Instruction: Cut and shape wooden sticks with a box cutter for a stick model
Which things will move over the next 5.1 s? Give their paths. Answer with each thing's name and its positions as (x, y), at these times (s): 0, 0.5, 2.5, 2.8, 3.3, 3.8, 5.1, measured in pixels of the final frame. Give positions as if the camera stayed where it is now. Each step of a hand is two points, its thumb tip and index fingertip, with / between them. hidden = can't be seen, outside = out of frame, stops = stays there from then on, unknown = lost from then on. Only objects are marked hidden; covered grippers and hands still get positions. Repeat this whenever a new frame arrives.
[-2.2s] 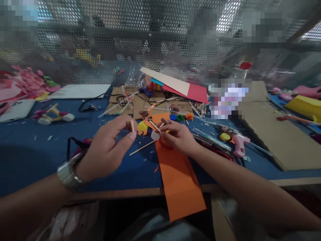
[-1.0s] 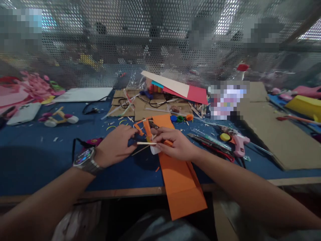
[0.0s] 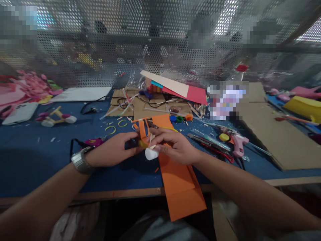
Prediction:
orange stick model bike: (146, 139) (144, 131) (130, 126) stops
thin wooden stick: (151, 141) (166, 120) (159, 124) (155, 128) (147, 143) (144, 163) (150, 155)
right hand: (154, 148)/(150, 150) (162, 130)/(158, 133) (156, 136)/(156, 137) (155, 139)/(155, 127) (157, 156)/(163, 149) (155, 150)/(146, 147) (154, 146)/(152, 136)

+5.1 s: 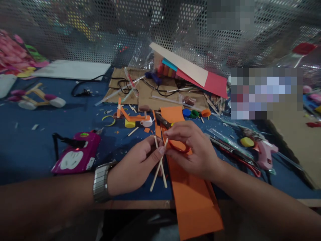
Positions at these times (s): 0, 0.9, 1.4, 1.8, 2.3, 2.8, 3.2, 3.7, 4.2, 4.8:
thin wooden stick: (160, 162) (161, 163) (164, 155) (164, 154) (164, 155) (165, 161) (166, 165) (160, 158) (145, 163) (144, 157)
thin wooden stick: (159, 165) (163, 162) (166, 156) (165, 154) (165, 156) (166, 163) (167, 167) (161, 161) (145, 166) (145, 163)
left hand: (170, 144)/(164, 154) (174, 144)/(167, 156) (172, 150)/(168, 163) (175, 151)/(169, 162) (174, 148)/(170, 159) (175, 156)/(167, 167) (174, 159)/(163, 171) (155, 159)/(146, 167) (134, 170)/(134, 164) (129, 168)/(129, 158)
right hand: (166, 150)/(166, 137) (165, 201)/(155, 134) (164, 195)/(160, 127) (163, 195)/(159, 127) (161, 193)/(157, 128) (171, 157)/(162, 131) (169, 153)/(172, 149) (173, 158)/(170, 162) (162, 164)/(161, 168) (160, 158)/(155, 154)

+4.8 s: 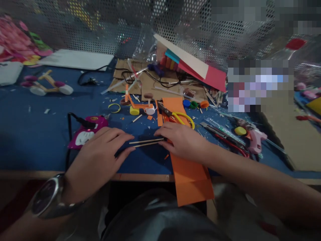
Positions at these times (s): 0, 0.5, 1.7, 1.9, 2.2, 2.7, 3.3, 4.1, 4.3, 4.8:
red and black box cutter: (227, 141) (227, 141) (227, 141) (227, 141) (227, 141) (227, 141) (228, 137) (220, 141) (212, 141) (220, 145)
left hand: (134, 147)/(134, 140) (128, 148)/(130, 149) (130, 148)/(133, 142) (140, 144)/(144, 142) (140, 142)/(144, 144) (139, 142)/(143, 144) (137, 145)/(141, 146) (140, 147)/(144, 148) stops
right hand: (160, 141)/(156, 138) (160, 142)/(159, 145) (159, 142)/(159, 145) (160, 142)/(158, 145) (165, 141)/(161, 142) (166, 144)/(164, 143) (231, 142)/(228, 135) (222, 148)/(224, 138) (216, 147)/(215, 134) (217, 152)/(218, 134)

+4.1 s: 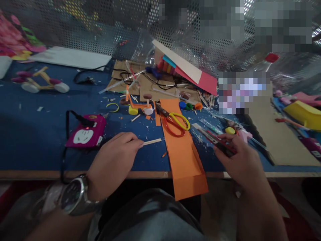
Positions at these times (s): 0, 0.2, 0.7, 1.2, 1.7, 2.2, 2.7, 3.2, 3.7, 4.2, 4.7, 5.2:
red and black box cutter: (213, 139) (206, 139) (213, 143) (165, 152) (163, 155) (163, 157) (164, 158) (160, 175) (152, 157) (151, 156) stops
left hand: (138, 145)/(143, 147) (138, 146)/(143, 148) (139, 145)/(143, 146) (139, 145)/(143, 147) (141, 143)/(143, 147) (124, 152)/(128, 143) (154, 174)/(146, 150) (151, 174)/(146, 151) (147, 174)/(147, 152) (145, 173)/(147, 153) (144, 173)/(146, 151) (145, 172)/(147, 154)
right hand: (215, 146)/(217, 137) (209, 145)/(208, 134) (210, 149)/(211, 133) (176, 176)/(164, 153) (168, 181)/(158, 156) (168, 181)/(158, 158) (169, 182)/(159, 159) (161, 185)/(151, 160) (158, 187)/(149, 160) (155, 188)/(147, 158) stops

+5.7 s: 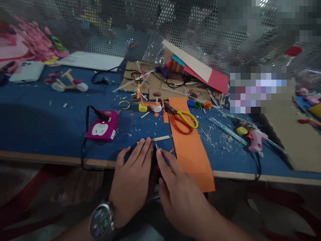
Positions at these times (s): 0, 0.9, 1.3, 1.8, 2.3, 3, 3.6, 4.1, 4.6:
red and black box cutter: (158, 149) (159, 151) (159, 150) (170, 174) (169, 162) (167, 152) (167, 153) (169, 164) (171, 173)
right hand: (163, 180)/(155, 153) (163, 181)/(155, 154) (164, 182)/(155, 154) (169, 181)/(160, 153) (172, 174)/(164, 149) (170, 175)/(163, 150) (170, 174)/(164, 149) (172, 178)/(165, 152) (170, 181)/(162, 153)

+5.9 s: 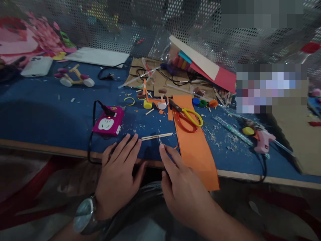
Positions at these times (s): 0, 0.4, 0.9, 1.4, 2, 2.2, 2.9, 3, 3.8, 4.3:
left hand: (142, 161)/(143, 140) (144, 158)/(145, 139) (144, 160)/(144, 139) (144, 157)/(142, 138) (145, 158)/(145, 138) (145, 158)/(145, 138) (151, 162)/(155, 139) (154, 162)/(155, 139) (156, 157)/(155, 138) (153, 156)/(155, 137)

